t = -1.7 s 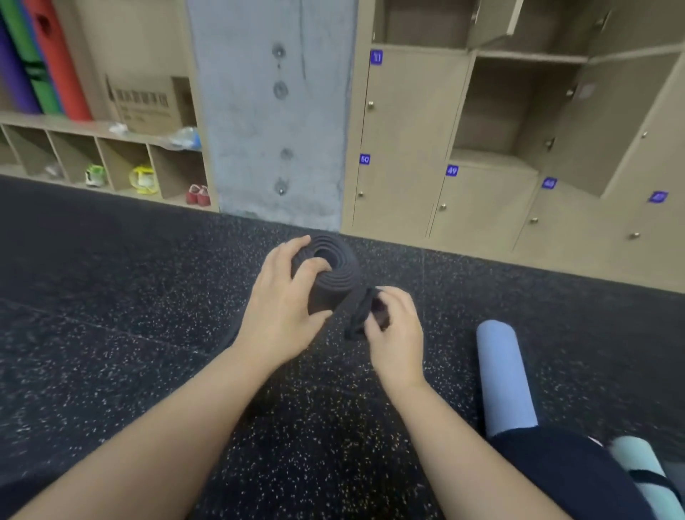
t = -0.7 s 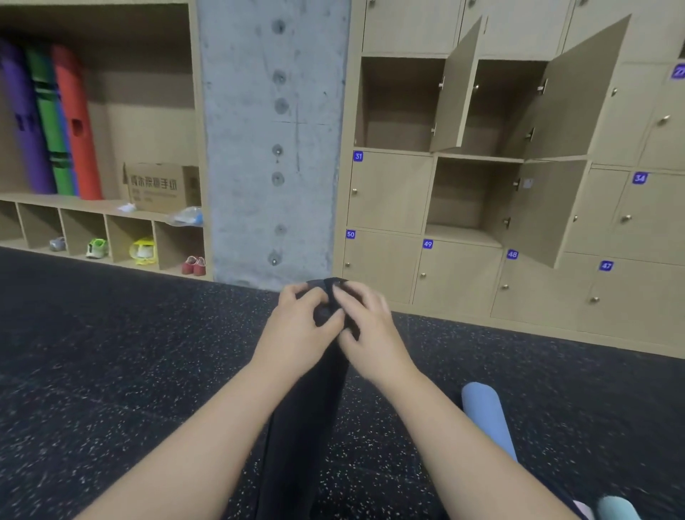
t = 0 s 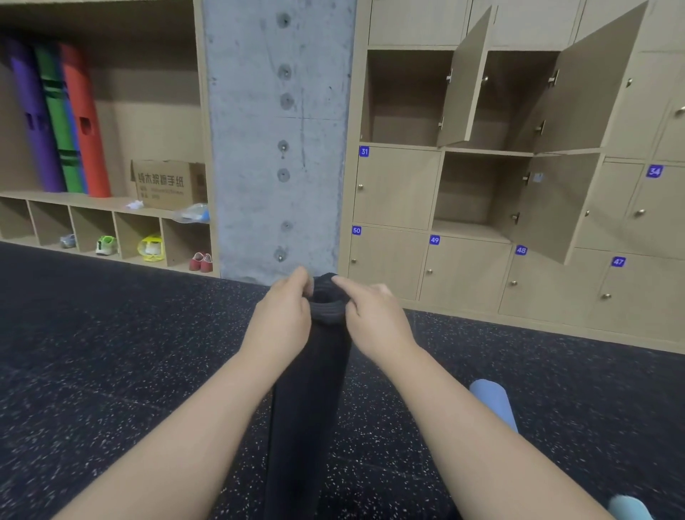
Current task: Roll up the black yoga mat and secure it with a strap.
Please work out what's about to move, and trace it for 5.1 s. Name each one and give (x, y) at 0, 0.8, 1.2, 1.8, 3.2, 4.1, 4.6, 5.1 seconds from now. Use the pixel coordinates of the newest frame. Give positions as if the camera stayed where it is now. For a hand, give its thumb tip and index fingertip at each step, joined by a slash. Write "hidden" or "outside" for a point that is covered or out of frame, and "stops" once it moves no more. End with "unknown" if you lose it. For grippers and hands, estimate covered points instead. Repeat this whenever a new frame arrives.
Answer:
black rolled yoga mat: (306, 407) (304, 408) (302, 406) (297, 411) (287, 378) (286, 392) (284, 400) (296, 400)
black elastic strap: (326, 300) (324, 277) (320, 338) (319, 353) (313, 326) (315, 329) (304, 337) (323, 359)
left hand: (291, 300)/(308, 294) (272, 309)/(292, 271) (275, 308)/(302, 285) (267, 341)/(275, 325) (297, 308)/(271, 264) (280, 325)/(275, 330) (289, 330)/(285, 328) (293, 348)/(280, 361)
right hand: (357, 298)/(331, 272) (340, 290)/(344, 269) (339, 293)/(336, 281) (340, 293)/(339, 299) (314, 278)/(313, 265) (320, 297)/(321, 283) (293, 335)/(302, 333) (317, 350)/(343, 350)

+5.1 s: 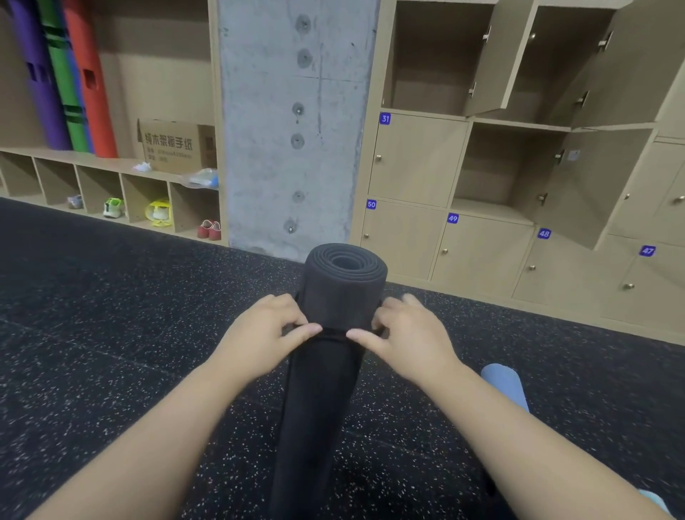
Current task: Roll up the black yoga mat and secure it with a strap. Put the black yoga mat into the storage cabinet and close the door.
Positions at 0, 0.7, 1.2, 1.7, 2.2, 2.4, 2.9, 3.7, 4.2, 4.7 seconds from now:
black rolled yoga mat: (320, 381) (322, 380) (318, 378) (323, 343) (330, 306) (328, 295) (329, 182) outside outside (405, 16)
black elastic strap: (334, 335) (328, 381) (318, 373) (321, 359) stops
left hand: (319, 324)/(302, 337) (303, 362)/(292, 373) (302, 366)/(289, 357) (340, 291)/(335, 231) (349, 254)/(335, 227) (343, 254)/(333, 232) (343, 163)/(336, 151) outside outside outside
right hand: (344, 328)/(371, 329) (349, 371)/(373, 372) (339, 338)/(364, 295) (320, 265)/(336, 240) (334, 241)/(343, 235) (332, 243)/(339, 237) (334, 163)/(339, 160) outside outside (407, 17)/outside

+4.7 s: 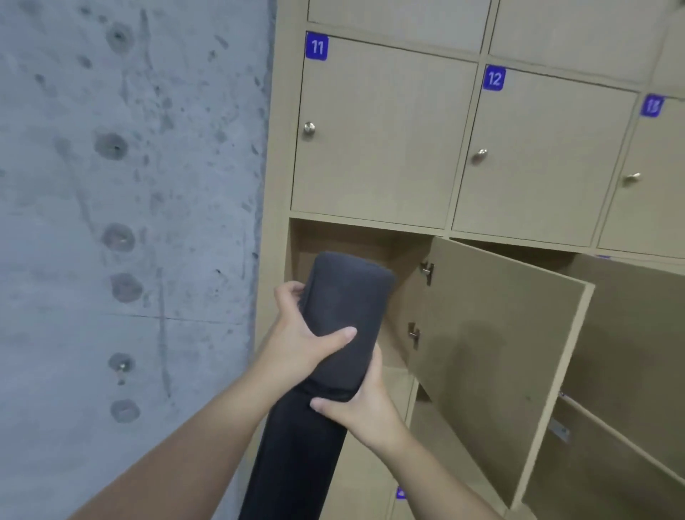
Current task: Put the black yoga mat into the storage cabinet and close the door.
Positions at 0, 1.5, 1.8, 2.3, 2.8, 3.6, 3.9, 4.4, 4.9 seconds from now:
black rolled yoga mat: (310, 418) (347, 335) (343, 336) (334, 334) (348, 287) (346, 276) (340, 273) (335, 270) (330, 270)
left hand: (352, 325)/(307, 281) (355, 316)/(347, 313) (352, 328)/(345, 323) (342, 340)/(337, 326) (342, 316)/(343, 291) (344, 316)/(339, 286) (327, 317)/(329, 289) (328, 317)/(330, 296) (399, 313)/(406, 286)
right hand: (315, 399)/(357, 332) (361, 326)/(366, 322) (359, 327)/(365, 324) (339, 333)/(365, 331) (340, 307)/(369, 295) (341, 292)/(362, 279) (344, 295)/(354, 283) (358, 305)/(374, 291) (414, 299)/(435, 282)

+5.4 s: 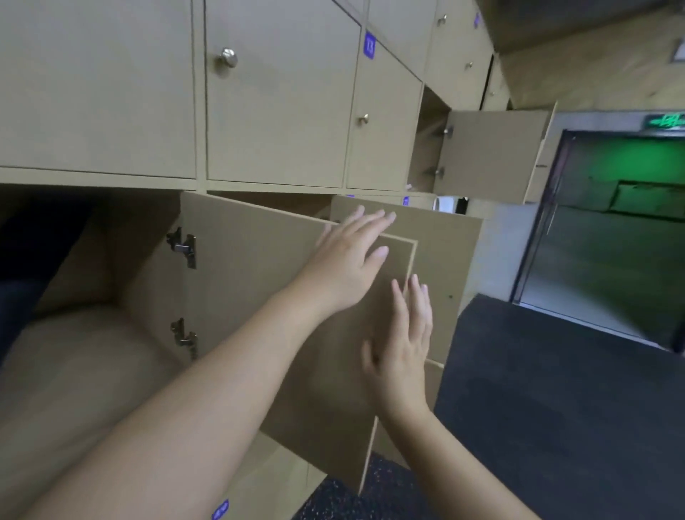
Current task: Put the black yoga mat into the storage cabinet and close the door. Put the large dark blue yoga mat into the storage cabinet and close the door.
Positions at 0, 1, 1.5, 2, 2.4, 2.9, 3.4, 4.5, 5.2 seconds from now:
large blue rolled yoga mat: hidden hidden hidden hidden outside outside outside (531, 504) (354, 338)
wooden locker door number 30: (300, 327) (52, 358) (43, 337) (121, 296) stops
left hand: (382, 244)/(392, 209) outside outside (216, 428)/(229, 413) outside outside outside (495, 434)/(503, 379) (336, 300)/(351, 260)
right hand: (379, 335)/(396, 278) outside outside/(19, 400) (312, 516)/(312, 501) outside outside outside outside/(525, 491) (339, 358)/(361, 332)

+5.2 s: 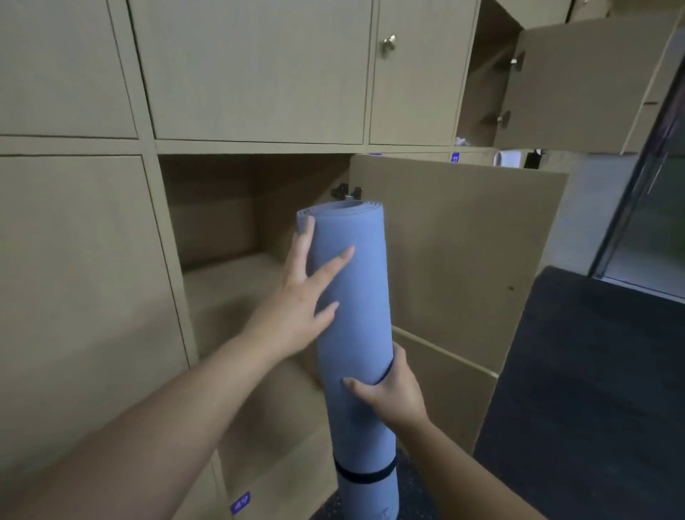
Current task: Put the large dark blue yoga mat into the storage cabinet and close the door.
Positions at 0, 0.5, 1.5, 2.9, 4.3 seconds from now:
large blue rolled yoga mat: (356, 359) (296, 295) (296, 290) (279, 220) (251, 227)
left hand: (334, 301)/(352, 246) (299, 318)/(297, 283) (310, 315)/(283, 306) (282, 284)/(268, 254) (268, 300)/(253, 269)
right hand: (343, 379)/(380, 338) (293, 291)/(320, 287) (296, 310)/(297, 293) (282, 282)/(285, 265) (296, 273)/(302, 255)

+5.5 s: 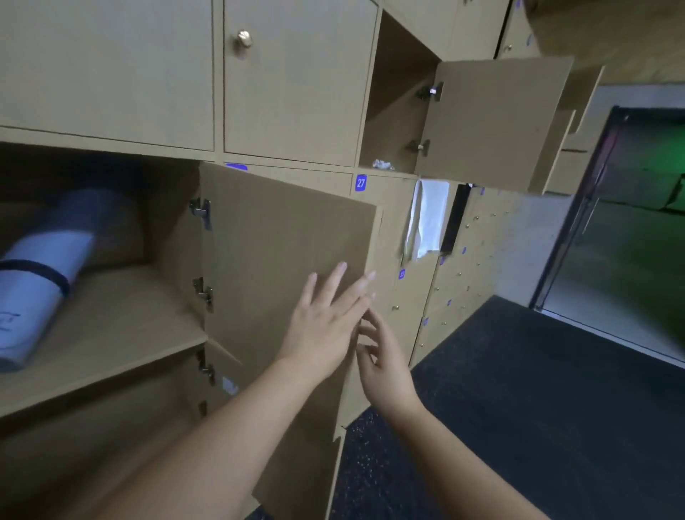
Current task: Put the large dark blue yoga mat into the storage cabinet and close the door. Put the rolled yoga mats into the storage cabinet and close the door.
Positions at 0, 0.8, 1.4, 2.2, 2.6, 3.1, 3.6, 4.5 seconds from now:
wooden locker door number 29: (284, 279) (69, 285) (50, 256) (8, 250) (90, 308) hidden hidden hidden
left hand: (346, 318)/(371, 288) outside outside outside outside outside outside outside
right hand: (360, 341)/(360, 303) (32, 416)/(30, 358) outside (84, 413)/(114, 376) outside outside outside outside

